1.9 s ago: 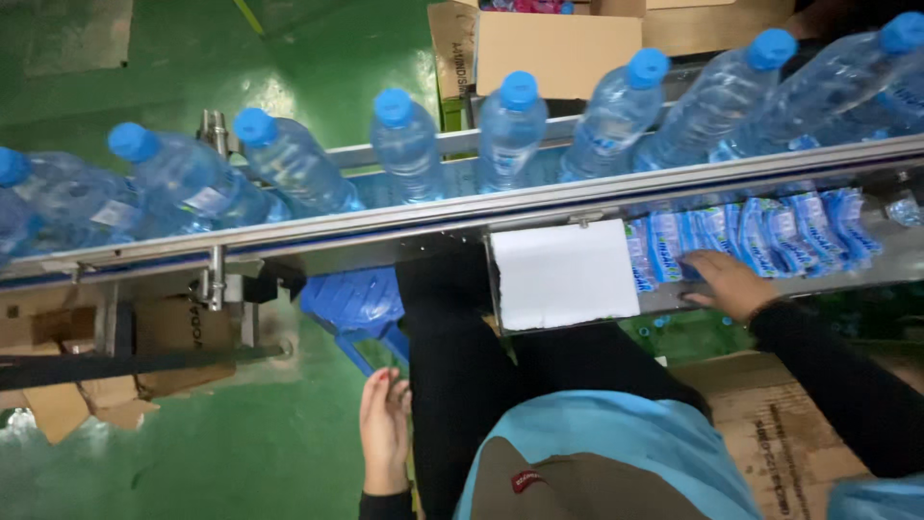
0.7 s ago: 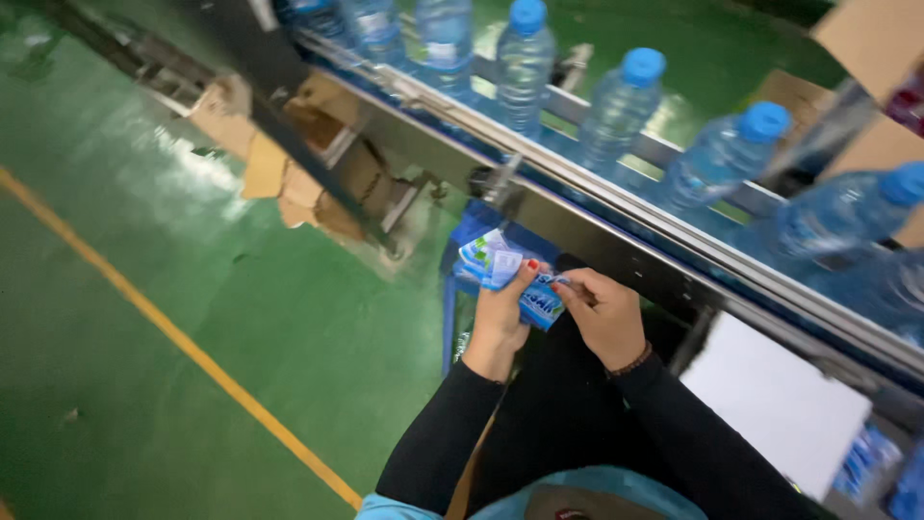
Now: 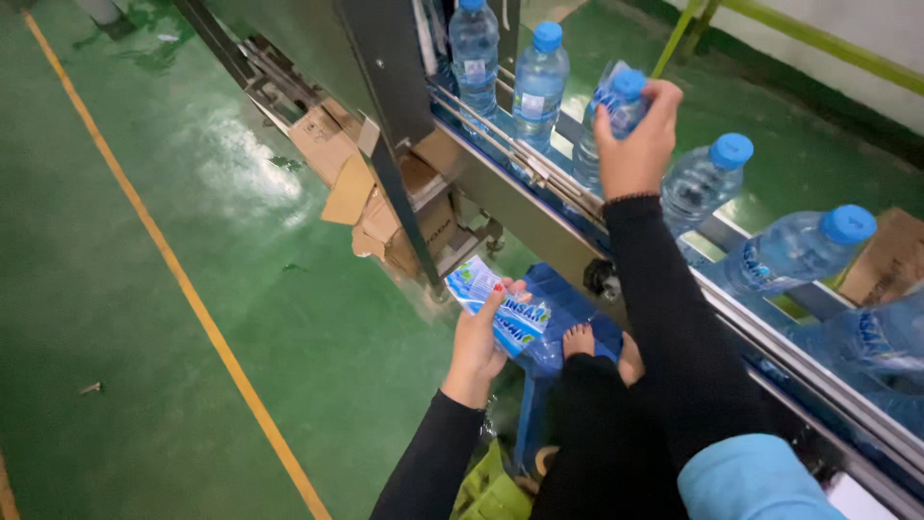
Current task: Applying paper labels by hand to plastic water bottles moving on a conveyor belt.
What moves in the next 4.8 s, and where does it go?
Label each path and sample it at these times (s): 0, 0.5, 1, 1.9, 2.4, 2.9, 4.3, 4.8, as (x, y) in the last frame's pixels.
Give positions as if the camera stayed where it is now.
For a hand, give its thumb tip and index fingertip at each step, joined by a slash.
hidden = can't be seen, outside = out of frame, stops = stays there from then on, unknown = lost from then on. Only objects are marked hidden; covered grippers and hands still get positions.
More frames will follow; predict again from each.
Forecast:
stack of blue bottle labels: (497, 305) (502, 235) (501, 223) (468, 292) (588, 353) (533, 314) (490, 317) (590, 361)
blue bottle label: (615, 98) (514, 82) (514, 82) (514, 82) (514, 82) (514, 82) hidden hidden
blue bottle label: hidden hidden (663, 55) (648, 167) hidden hidden hidden hidden
blue bottle label: hidden hidden hidden hidden (653, 333) (636, 120) hidden hidden
blue bottle label: hidden hidden hidden hidden hidden hidden (568, 112) (654, 189)
left hand: (503, 297)/(510, 292) (513, 227)/(515, 219) (506, 219)/(515, 207) (490, 290)/(488, 275) (596, 342)/(604, 340) (534, 305)/(544, 294) (495, 306)/(501, 296) (616, 351)/(609, 343)
right hand: (608, 118)/(643, 105) (527, 145)/(618, 78) (681, 57)/(668, 85) (467, 275)/(504, 211) (679, 321)/(668, 334) (607, 127)/(671, 96) (552, 126)/(622, 65) (632, 385)/(635, 373)

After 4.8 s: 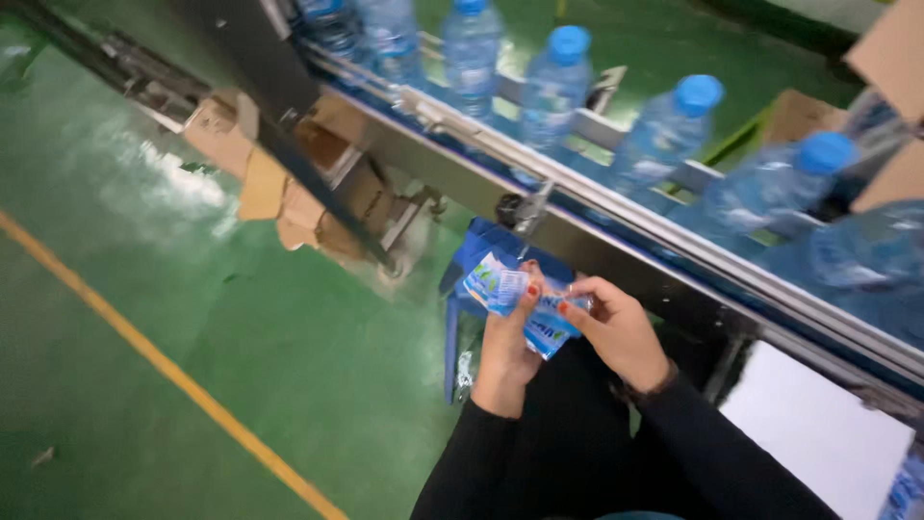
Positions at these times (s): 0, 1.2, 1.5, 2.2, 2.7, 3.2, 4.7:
stack of blue bottle labels: (520, 300) (691, 378) (829, 419) (683, 409) (646, 438) (672, 460) (738, 455)
blue bottle label: hidden hidden (900, 464) outside (905, 300) (905, 300) hidden
left hand: (541, 284)/(535, 279) (701, 381)/(679, 354) (870, 447)/(833, 400) (699, 406)/(700, 395) (681, 442)/(662, 423) (681, 447)/(691, 451) (766, 461)/(757, 443)
right hand: (561, 314)/(563, 301) (758, 413)/(775, 373) outside outside (737, 482)/(750, 429) (918, 454)/(900, 450) outside

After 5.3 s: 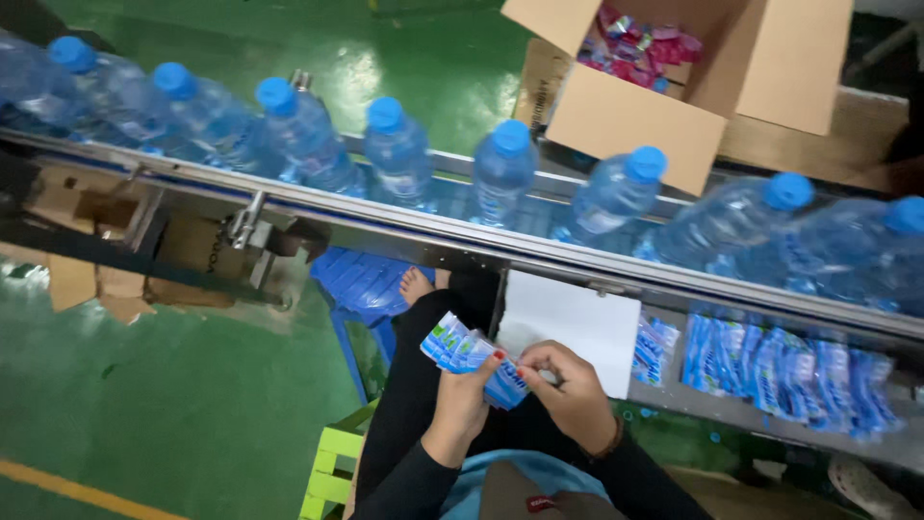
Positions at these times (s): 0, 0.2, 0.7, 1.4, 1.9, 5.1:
stack of blue bottle labels: (474, 360) (508, 377) (374, 226) (345, 287) (494, 369) (450, 365)
blue bottle label: hidden (606, 341) (741, 155) (538, 199) (551, 207) hidden
left hand: (500, 364)/(486, 346) (517, 373)/(524, 364) (449, 231)/(415, 250) (368, 264)/(355, 253) (505, 361)/(509, 350) (456, 353)/(473, 339)
right hand: (525, 376)/(524, 377) (656, 367)/(640, 347) (766, 157)/(769, 178) (514, 226)/(600, 166) (531, 378)/(529, 368) (642, 150)/(632, 141)

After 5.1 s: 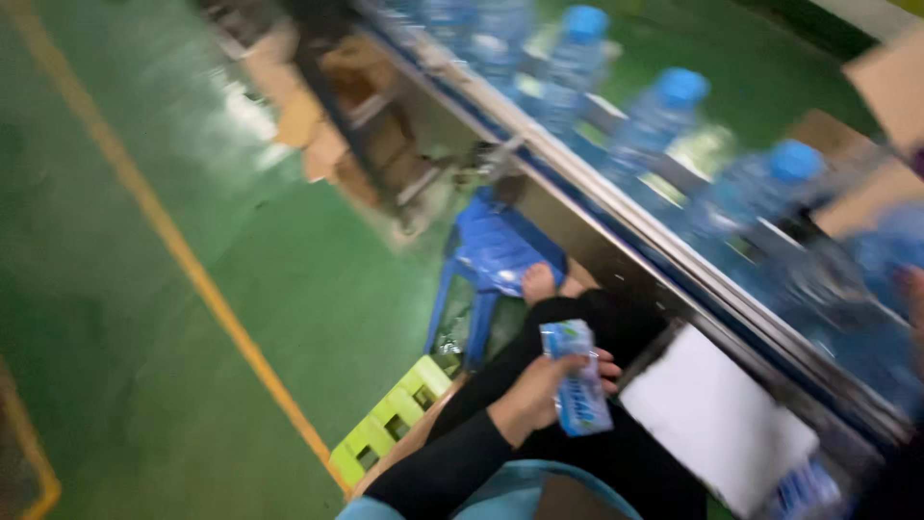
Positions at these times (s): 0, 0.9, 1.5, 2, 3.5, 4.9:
stack of blue bottle labels: (576, 377) (602, 410) (636, 426) (597, 393) (627, 415) outside
blue bottle label: hidden hidden outside (802, 298) hidden hidden
left hand: (589, 370)/(608, 366) (614, 406)/(609, 400) (648, 418)/(650, 416) (616, 393)/(611, 379) (638, 414)/(636, 397) unknown
right hand: (913, 275)/(897, 259) (630, 439)/(631, 432) outside (663, 421)/(692, 400) (675, 452)/(674, 448) outside/(638, 487)

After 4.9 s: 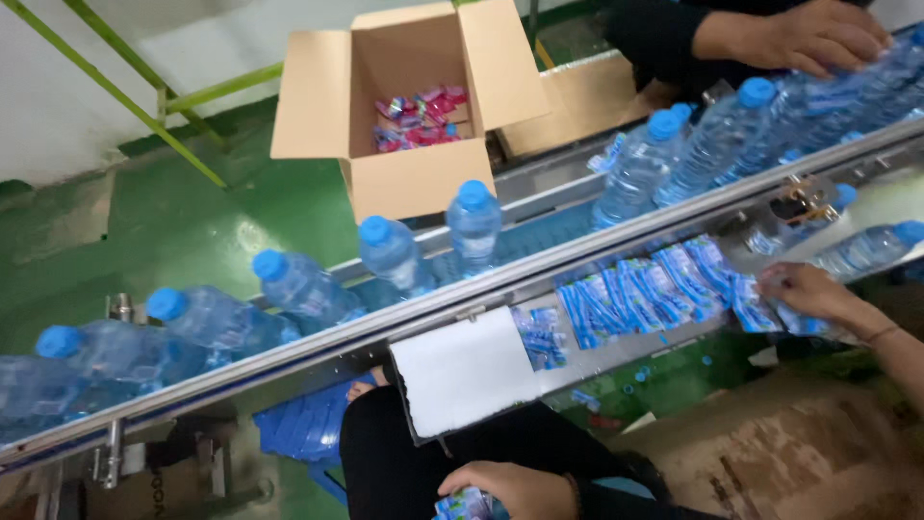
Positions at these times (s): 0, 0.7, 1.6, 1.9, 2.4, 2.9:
stack of blue bottle labels: (471, 506) outside (432, 483) (439, 460) (381, 459) (371, 455)
blue bottle label: hidden hidden hidden hidden (453, 197) (344, 296)
right hand: outside/(440, 505) (715, 405)/(732, 406) (480, 483)/(478, 469) (483, 449)/(483, 449) (468, 213)/(472, 225) (381, 338)/(398, 283)

